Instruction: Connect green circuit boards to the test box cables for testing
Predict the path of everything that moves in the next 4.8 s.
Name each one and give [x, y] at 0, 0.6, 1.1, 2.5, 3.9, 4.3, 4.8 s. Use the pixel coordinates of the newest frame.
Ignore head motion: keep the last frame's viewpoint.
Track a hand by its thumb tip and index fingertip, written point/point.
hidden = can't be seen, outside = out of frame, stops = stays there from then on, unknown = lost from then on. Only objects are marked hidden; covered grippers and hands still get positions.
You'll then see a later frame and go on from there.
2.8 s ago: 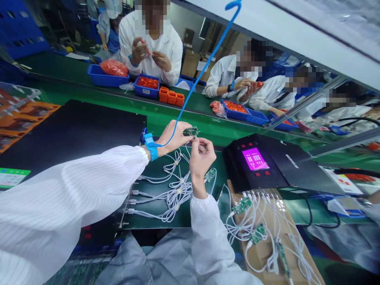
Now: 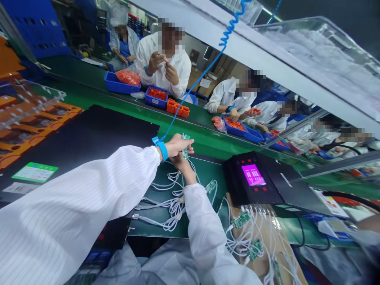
green circuit board: [186, 139] [187, 153] [188, 152] [186, 140] [195, 153] stops
left hand: [196, 141]/[191, 142] [191, 147]/[192, 145] [191, 149]/[193, 147] [189, 141]/[189, 139] [199, 140]/[199, 140] stops
right hand: [170, 152]/[171, 151] [191, 179]/[198, 175] [192, 180]/[193, 179] [196, 172]/[195, 173] [198, 165]/[193, 167] stops

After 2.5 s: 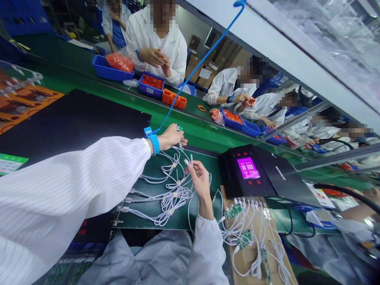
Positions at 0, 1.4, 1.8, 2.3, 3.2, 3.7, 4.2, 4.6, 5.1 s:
green circuit board: [180, 131] [188, 144] [190, 145] [190, 144] [189, 144] [195, 144] [192, 144] [192, 142] [193, 136]
white test cable pair: [178, 183] [179, 183] [179, 183] [180, 182] [178, 183] [179, 182] [175, 165] stops
left hand: [183, 132]/[182, 130] [193, 131]/[193, 131] [194, 130]/[193, 130] [194, 130]/[193, 130] [197, 130]/[192, 129] [200, 137]/[195, 136] [195, 137]/[188, 138] [196, 135]/[190, 135] [198, 143]/[195, 139]
right hand: [188, 164]/[188, 165] [191, 157]/[186, 159] [193, 157]/[188, 160] [193, 157]/[188, 159] [191, 156]/[187, 157] [197, 155]/[192, 156] [195, 153]/[190, 156] [194, 153]/[190, 155] [206, 158]/[207, 154]

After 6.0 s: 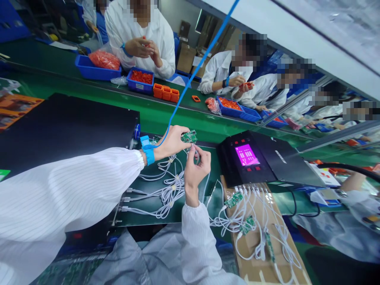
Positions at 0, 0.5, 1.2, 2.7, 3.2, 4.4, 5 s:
green circuit board: [189, 137] [191, 140] [192, 136] [191, 138] [192, 140] [176, 148] [185, 154]
green circuit board: hidden hidden hidden hidden hidden [175, 126] [188, 143]
white test cable pair: [172, 162] [176, 171] [181, 162] [177, 166] [176, 168] hidden [175, 163]
left hand: [189, 143]/[182, 141] [191, 145]/[188, 145] [197, 143]/[189, 144] [196, 143]/[186, 146] [195, 145]/[185, 147] [178, 130]/[180, 130] [193, 152]/[186, 146]
right hand: [194, 148]/[192, 145] [197, 147]/[195, 146] [198, 146]/[198, 145] [197, 146]/[196, 145] [198, 147]/[196, 145] [168, 159]/[169, 149] [183, 188]/[184, 194]

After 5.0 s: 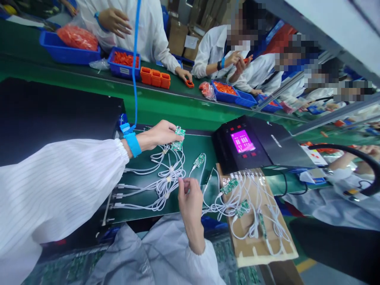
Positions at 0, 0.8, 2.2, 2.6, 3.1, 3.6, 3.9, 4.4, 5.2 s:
green circuit board: [180, 132] [178, 131] [186, 146] [186, 146] [186, 147] [186, 148] [185, 148] [185, 148] [184, 142]
left hand: [186, 142]/[178, 136] [187, 138]/[176, 133] [195, 149]/[188, 137] [193, 148]/[188, 137] [193, 150]/[188, 138] [194, 152]/[188, 139] [193, 152]/[187, 139] [194, 150]/[187, 139] [191, 145]/[185, 134]
right hand: [178, 180]/[179, 186] [173, 177]/[174, 177] [193, 167]/[186, 168] [193, 166]/[186, 167] [193, 166]/[185, 167] [192, 165]/[185, 166] [192, 165]/[184, 166] [183, 176]/[203, 161] [183, 183]/[191, 171]

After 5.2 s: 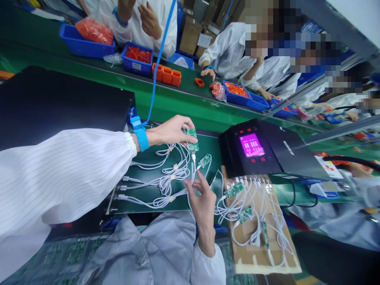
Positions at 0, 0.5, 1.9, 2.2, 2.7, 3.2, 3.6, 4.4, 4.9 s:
green circuit board: [192, 140] [193, 144] [177, 169] [177, 169] [182, 169] [187, 171] [181, 169] [179, 168] [157, 157]
white test cable pair: [172, 191] [171, 189] [169, 200] [169, 202] [169, 203] [170, 203] [168, 202] [168, 201] [175, 187]
left hand: [199, 143]/[194, 132] [198, 149]/[195, 140] [195, 179]/[200, 181] [195, 179]/[202, 182] [198, 179]/[201, 182] [201, 180]/[200, 186] [196, 177]/[198, 179] [193, 181]/[192, 184] [154, 114]/[153, 110]
right hand: [187, 181]/[196, 170] [190, 181]/[187, 176] [201, 193]/[203, 188] [202, 193]/[203, 190] [202, 191]/[204, 188] [203, 189]/[204, 186] [201, 186]/[202, 183] [194, 186]/[193, 181] [159, 159]/[155, 157]

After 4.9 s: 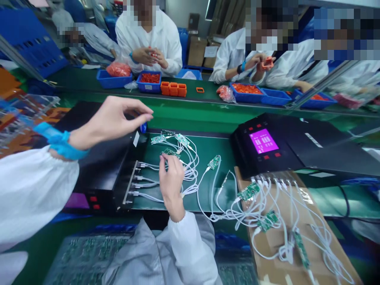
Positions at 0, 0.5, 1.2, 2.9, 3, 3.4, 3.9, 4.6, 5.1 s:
green circuit board: [214, 162] [214, 162] [214, 162] [214, 162] [214, 162] [216, 160] [217, 161] [238, 178] [226, 152]
grey test cable: [214, 184] [214, 184] [214, 184] [214, 184] [214, 184] hidden hidden [253, 185] [228, 175]
left hand: [152, 119]/[153, 117] [134, 115]/[136, 114] [130, 117]/[132, 115] [131, 114]/[131, 114] [132, 114]/[131, 115] [143, 117]/[142, 116] [246, 147]/[231, 153] [270, 169]/[256, 180] [244, 131]/[241, 144]
right hand: [164, 158]/[161, 157] [154, 165]/[155, 163] [96, 200]/[89, 186] unknown

